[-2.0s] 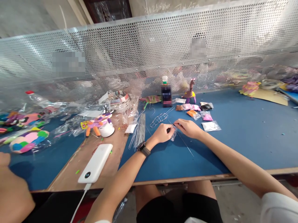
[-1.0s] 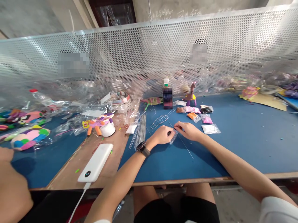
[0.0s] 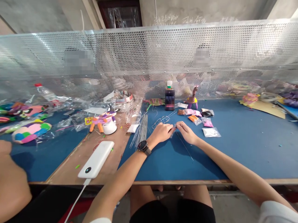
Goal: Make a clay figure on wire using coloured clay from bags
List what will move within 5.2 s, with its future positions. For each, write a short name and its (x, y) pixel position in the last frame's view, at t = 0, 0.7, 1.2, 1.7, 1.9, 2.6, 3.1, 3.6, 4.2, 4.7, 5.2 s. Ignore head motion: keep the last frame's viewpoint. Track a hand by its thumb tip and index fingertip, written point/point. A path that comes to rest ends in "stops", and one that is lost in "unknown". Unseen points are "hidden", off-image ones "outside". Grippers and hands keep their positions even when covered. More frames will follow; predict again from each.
small clear plastic bag: (174, 132) hidden hidden (172, 129) (172, 129) (177, 134) (181, 134) (179, 135) (180, 137) (176, 138) (180, 137)
black clay lump: hidden (176, 129) (176, 129) (164, 124) (165, 124) (166, 123) (170, 127) (169, 127) (172, 132) (174, 128) (175, 125)
left hand: (175, 129)/(171, 133) (175, 137)/(178, 129) (176, 138)/(179, 128) (161, 116)/(160, 119) (163, 118)/(161, 119) (172, 121)/(171, 121) (177, 127)/(177, 129) (177, 126)/(177, 128) (176, 127)/(175, 130) (174, 123)/(175, 122) (177, 128)/(176, 124)

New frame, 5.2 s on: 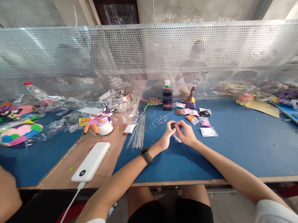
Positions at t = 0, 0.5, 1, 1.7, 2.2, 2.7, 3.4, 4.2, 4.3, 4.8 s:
small clear plastic bag: (177, 138) (178, 134) (176, 135) (176, 135) (176, 136) (186, 125) (183, 129) (174, 128) (174, 128) (175, 125)
black clay lump: (173, 126) (166, 124) (165, 124) (164, 122) (167, 142) (170, 149) (173, 142) (165, 127) (165, 127) hidden
left hand: (175, 129)/(174, 124) (170, 125)/(168, 119) (171, 127)/(168, 120) (166, 122)/(167, 118) (173, 131)/(175, 130) (179, 142)/(174, 142) (183, 144)/(177, 147) (177, 127)/(170, 132) (176, 127)/(169, 131) (173, 123)/(169, 132)
right hand: (175, 126)/(176, 128) (178, 124)/(178, 127) (178, 124)/(178, 128) (178, 125)/(178, 128) (177, 126)/(177, 129) (187, 117)/(186, 122) (183, 119)/(183, 125) (179, 123)/(178, 128) (178, 123)/(178, 128) (179, 120)/(177, 123)

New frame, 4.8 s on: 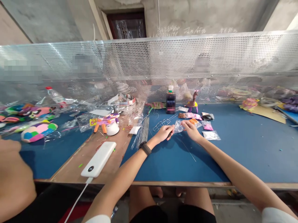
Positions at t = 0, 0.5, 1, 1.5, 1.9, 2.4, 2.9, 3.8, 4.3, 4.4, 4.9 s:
small clear plastic bag: (178, 127) (177, 128) (175, 129) (175, 126) (177, 127) (177, 128) (177, 129) (187, 127) (187, 127) (187, 127) hidden
black clay lump: hidden hidden hidden hidden (165, 127) (165, 127) (166, 128) (176, 129) (177, 130) (175, 130) (171, 130)
left hand: (176, 125)/(172, 134) (174, 126)/(174, 131) (175, 126)/(170, 132) (172, 123)/(170, 130) (172, 124)/(171, 130) (172, 124)/(173, 129) (173, 124)/(173, 130) (176, 124)/(178, 125) (177, 129)/(175, 134) (176, 129)/(174, 133) (178, 131)/(174, 132)
right hand: (182, 122)/(180, 125) (181, 123)/(179, 125) (178, 128)/(179, 131) (178, 128)/(176, 129) (176, 133)/(170, 131) (180, 133)/(172, 133) (180, 133)/(173, 134) (173, 133)/(173, 125) (175, 133)/(174, 131) (175, 134)/(174, 126) (184, 125)/(183, 118)

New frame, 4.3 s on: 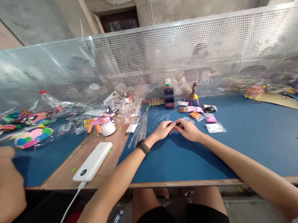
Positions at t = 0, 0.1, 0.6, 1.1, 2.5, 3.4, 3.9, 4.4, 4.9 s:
black clay lump: (177, 125) (175, 125) (170, 125) (171, 125) (166, 122) stops
bag of brown clay: (183, 110) (183, 110) (183, 110) (183, 110) (175, 119) (173, 116) (174, 119) stops
left hand: (177, 123)/(176, 128) (175, 123)/(174, 128) (178, 125)/(174, 127) (176, 125)/(175, 128) (173, 118)/(171, 118) unknown
right hand: (175, 128)/(174, 126) (175, 129)/(173, 120) (184, 119)/(183, 112) (184, 119)/(184, 113) (177, 115)/(176, 116) (175, 118)/(177, 121) (175, 119)/(177, 123) (175, 120)/(180, 126) (175, 120)/(180, 126)

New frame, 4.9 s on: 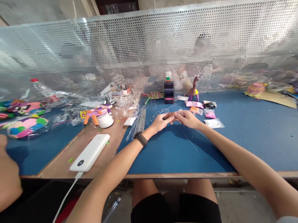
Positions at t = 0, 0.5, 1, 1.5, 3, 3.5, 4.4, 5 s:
left hand: (175, 117)/(175, 117) (175, 116)/(175, 119) (175, 118)/(175, 121) (175, 117)/(174, 120) (170, 112)/(170, 114) (169, 112)/(169, 113) (173, 114)/(173, 120) (170, 112)/(170, 115)

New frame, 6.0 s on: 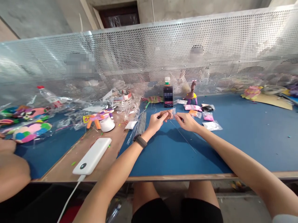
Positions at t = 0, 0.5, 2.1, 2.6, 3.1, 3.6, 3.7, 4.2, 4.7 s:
black clay lump: (159, 116) (162, 120) hidden (163, 120) (161, 119) (165, 122) (165, 122) (165, 123) (162, 120)
bag of brown clay: (170, 115) (172, 121) (171, 116) (171, 118) (170, 117) (169, 116) (170, 116) stops
left hand: (168, 113)/(169, 113) (172, 117)/(173, 119) unknown
right hand: (175, 116)/(180, 122) (175, 114)/(181, 121) (174, 119)/(177, 124) (173, 120)/(178, 125) (174, 117)/(175, 123) (174, 121)/(172, 122) (173, 121)/(172, 123) (173, 123)/(172, 122) (174, 119)/(175, 118)

